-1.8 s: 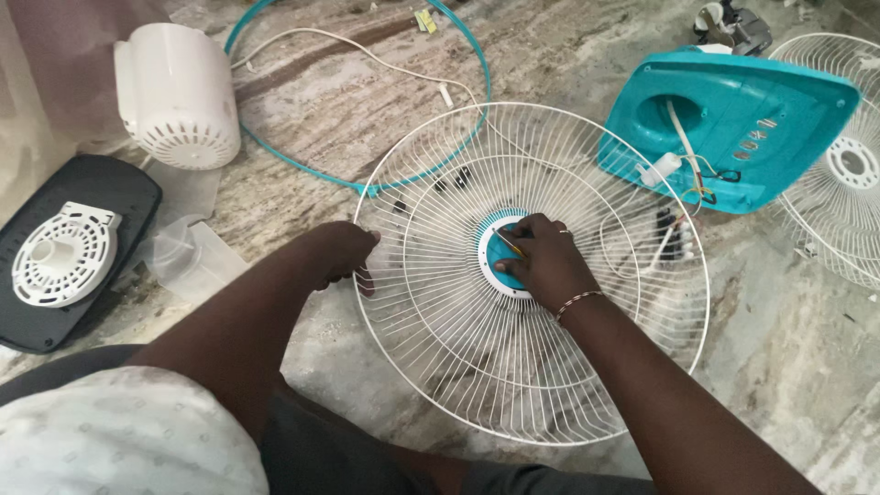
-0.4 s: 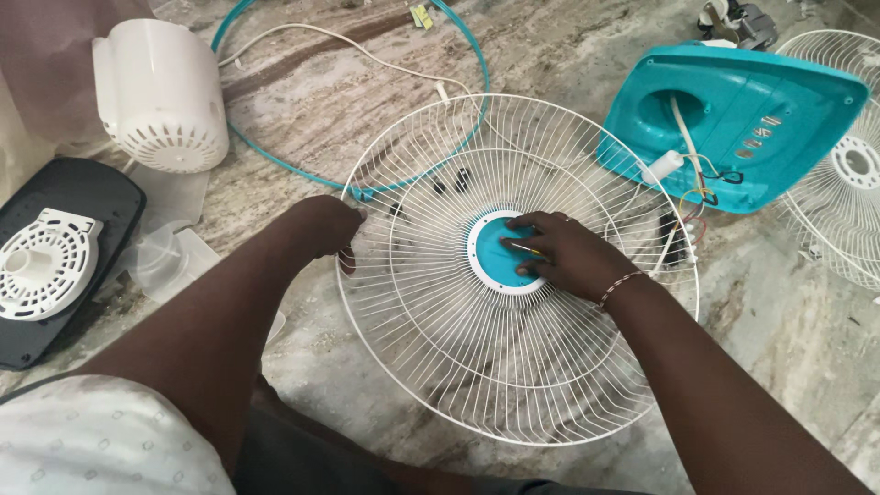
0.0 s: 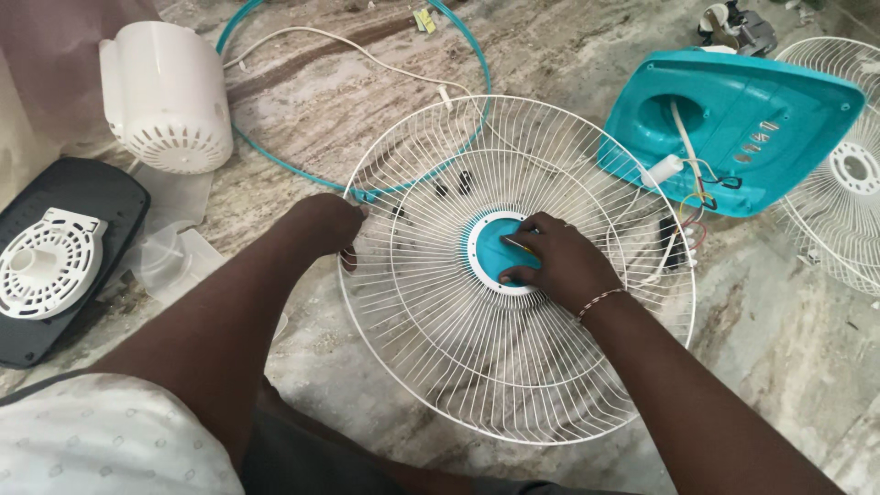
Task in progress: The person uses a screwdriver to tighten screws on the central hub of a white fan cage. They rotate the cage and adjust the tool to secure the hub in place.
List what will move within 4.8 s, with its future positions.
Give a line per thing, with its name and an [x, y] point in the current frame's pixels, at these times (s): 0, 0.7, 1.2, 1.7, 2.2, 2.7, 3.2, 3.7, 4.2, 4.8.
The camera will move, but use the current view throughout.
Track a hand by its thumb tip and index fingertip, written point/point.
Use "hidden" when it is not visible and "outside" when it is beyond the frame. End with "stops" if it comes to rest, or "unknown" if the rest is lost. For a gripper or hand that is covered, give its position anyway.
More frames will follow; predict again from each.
yellow-handled screwdriver: [524, 247] [524, 247] [525, 248] [523, 247] [514, 263] [512, 265] [508, 264] [509, 265] [504, 264] [499, 262]
left hand: [368, 211]/[350, 251] [365, 212]/[343, 235] [366, 209]/[348, 247] [409, 171]/[380, 155] [377, 148]/[378, 145] [364, 154]/[363, 151] [361, 158]/[357, 158] [367, 153]/[362, 153] [375, 145]/[367, 146] [390, 134]/[375, 141]
right hand: [505, 284]/[511, 245] [502, 285]/[507, 245] [496, 288]/[512, 245] [493, 289]/[509, 244] [499, 281]/[506, 248] [495, 271]/[506, 244] [484, 280]/[507, 245] stops

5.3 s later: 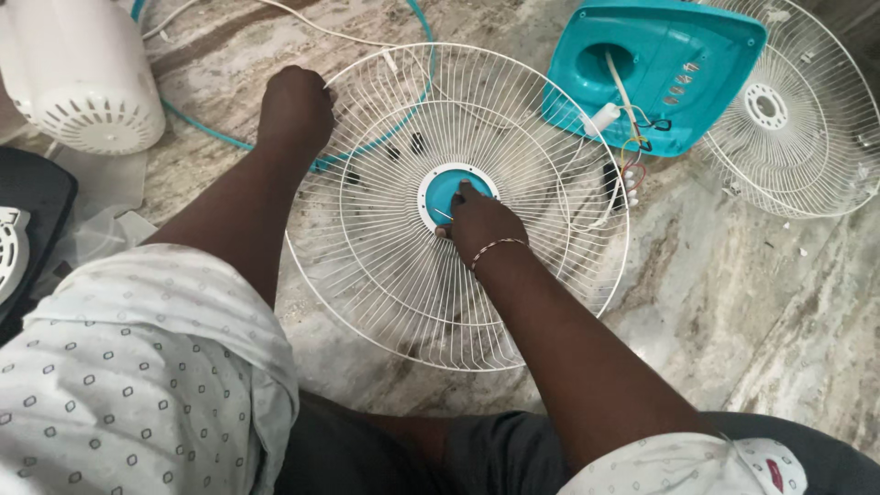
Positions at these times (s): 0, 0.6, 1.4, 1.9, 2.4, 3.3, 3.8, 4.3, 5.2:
left hand: [333, 93]/[321, 100] [331, 100]/[319, 107] [334, 101]/[321, 104] [359, 92]/[348, 59] [446, 172]/[440, 167] [445, 173]/[439, 171] [446, 175]/[444, 170] [439, 153]/[431, 166] [433, 164]/[429, 162]
right hand: [437, 234]/[458, 204] [439, 235]/[441, 192] [440, 236]/[440, 190] [439, 239]/[459, 225] [439, 232]/[448, 191] [462, 229]/[460, 214] [459, 234]/[458, 206] [456, 238]/[470, 218] [459, 236]/[457, 190]

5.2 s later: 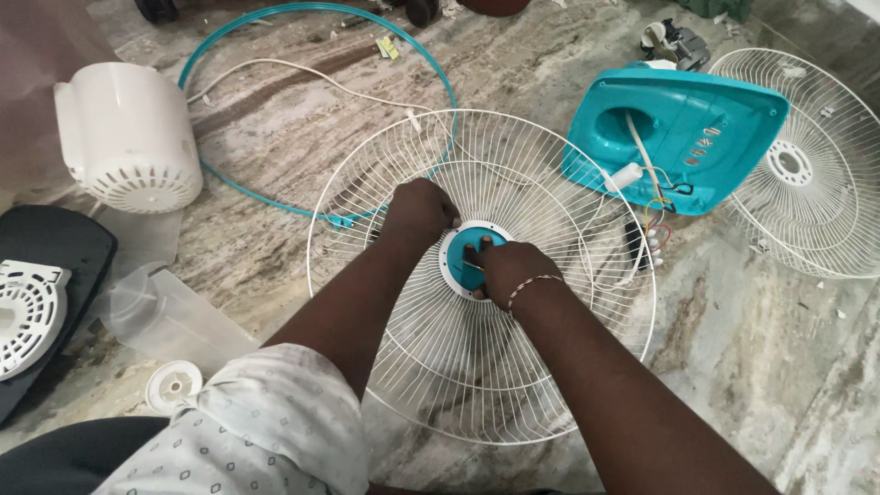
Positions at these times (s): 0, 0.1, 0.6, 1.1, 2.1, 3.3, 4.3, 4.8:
left hand: [457, 220]/[453, 218] [454, 224]/[450, 218] [459, 219]/[451, 218] [463, 227]/[435, 219] [461, 228]/[432, 215] [459, 235]/[445, 221] [462, 231]/[459, 224] [461, 235]/[458, 228]
right hand: [482, 292]/[480, 246] [485, 289]/[479, 241] [482, 293]/[471, 246] [481, 293]/[494, 251] [478, 295]/[495, 254] [480, 293]/[497, 274] [481, 294]/[489, 247] [478, 299]/[498, 269]

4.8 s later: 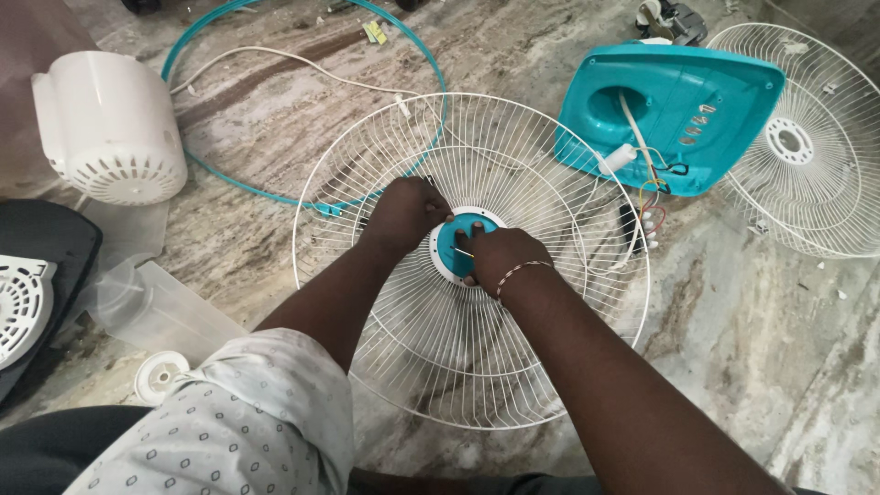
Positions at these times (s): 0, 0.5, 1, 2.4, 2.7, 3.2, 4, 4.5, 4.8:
yellow-handled screwdriver: [469, 256] [478, 251] [495, 207] [501, 190] [499, 200] [498, 199] [497, 199] [492, 200] [479, 192]
right hand: [469, 285]/[488, 255] [466, 281]/[467, 235] [480, 216]/[481, 196] [483, 195]/[487, 196] [479, 203]/[485, 201] [478, 200]/[484, 199] [476, 201]/[481, 198] [474, 205]/[478, 200] [464, 201]/[480, 184]

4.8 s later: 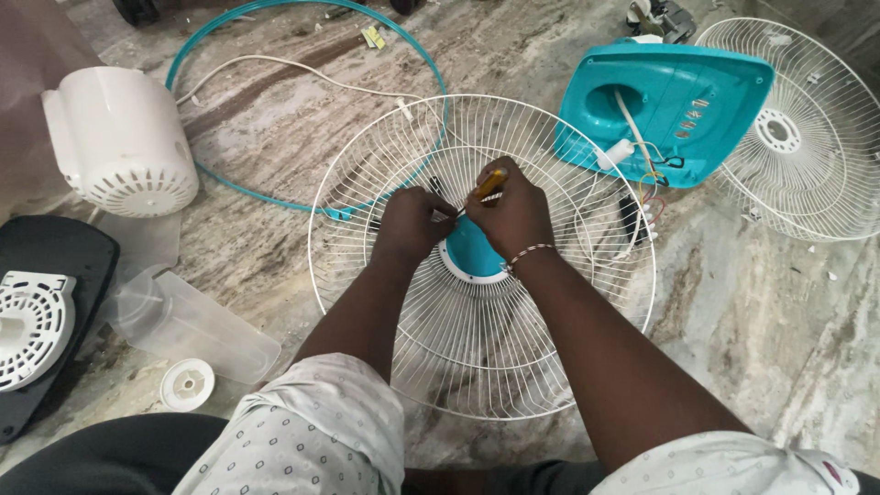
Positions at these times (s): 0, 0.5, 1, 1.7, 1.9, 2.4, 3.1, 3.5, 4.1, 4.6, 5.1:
yellow-handled screwdriver: [484, 190] [462, 184] [457, 204] [459, 201] [462, 202] [463, 205] [465, 193] [466, 196] [475, 194] [473, 185] [487, 197]
right hand: [469, 199]/[484, 183] [447, 199]/[458, 172] [445, 201]/[475, 190] [448, 189]/[474, 186] [461, 193]/[467, 187] [472, 196]/[468, 193] [471, 183]/[465, 180] [467, 185]/[474, 177] [473, 184]/[487, 181] [476, 178]/[481, 174] [498, 195]/[505, 190]

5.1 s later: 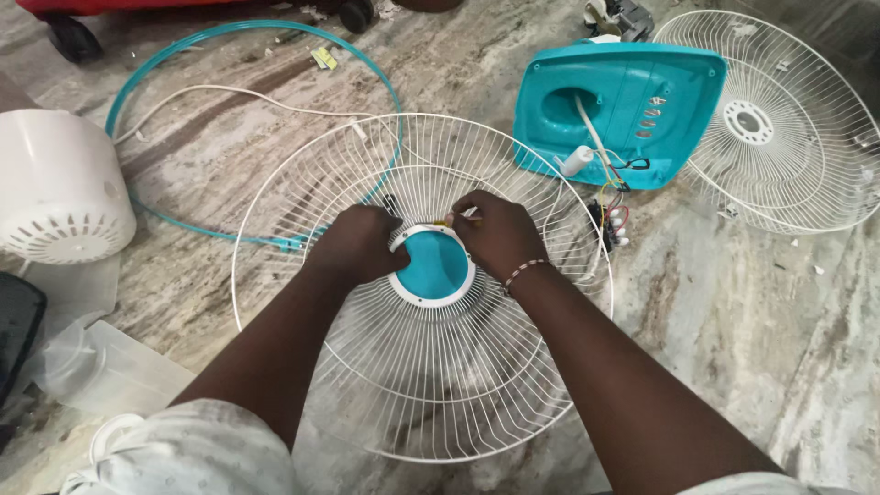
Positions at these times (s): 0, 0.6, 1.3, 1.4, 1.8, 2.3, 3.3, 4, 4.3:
yellow-handled screwdriver: [439, 223] [425, 209] [412, 219] [411, 219] [413, 220] [414, 219] [417, 216] [411, 217] [411, 212]
left hand: [405, 259]/[391, 241] [404, 262]/[394, 236] [405, 259]/[395, 234] [404, 260]/[395, 234] [404, 258]/[397, 232] [405, 257]/[401, 230] [407, 253]/[405, 220] [402, 252]/[398, 225] [401, 252]/[395, 230]
right hand: [450, 220]/[457, 213] [445, 230]/[424, 223] [425, 241]/[410, 238] [426, 240]/[409, 239] [428, 241]/[411, 238] [427, 240]/[412, 236] [431, 240]/[414, 236] [431, 240]/[410, 232] [432, 232]/[411, 232]

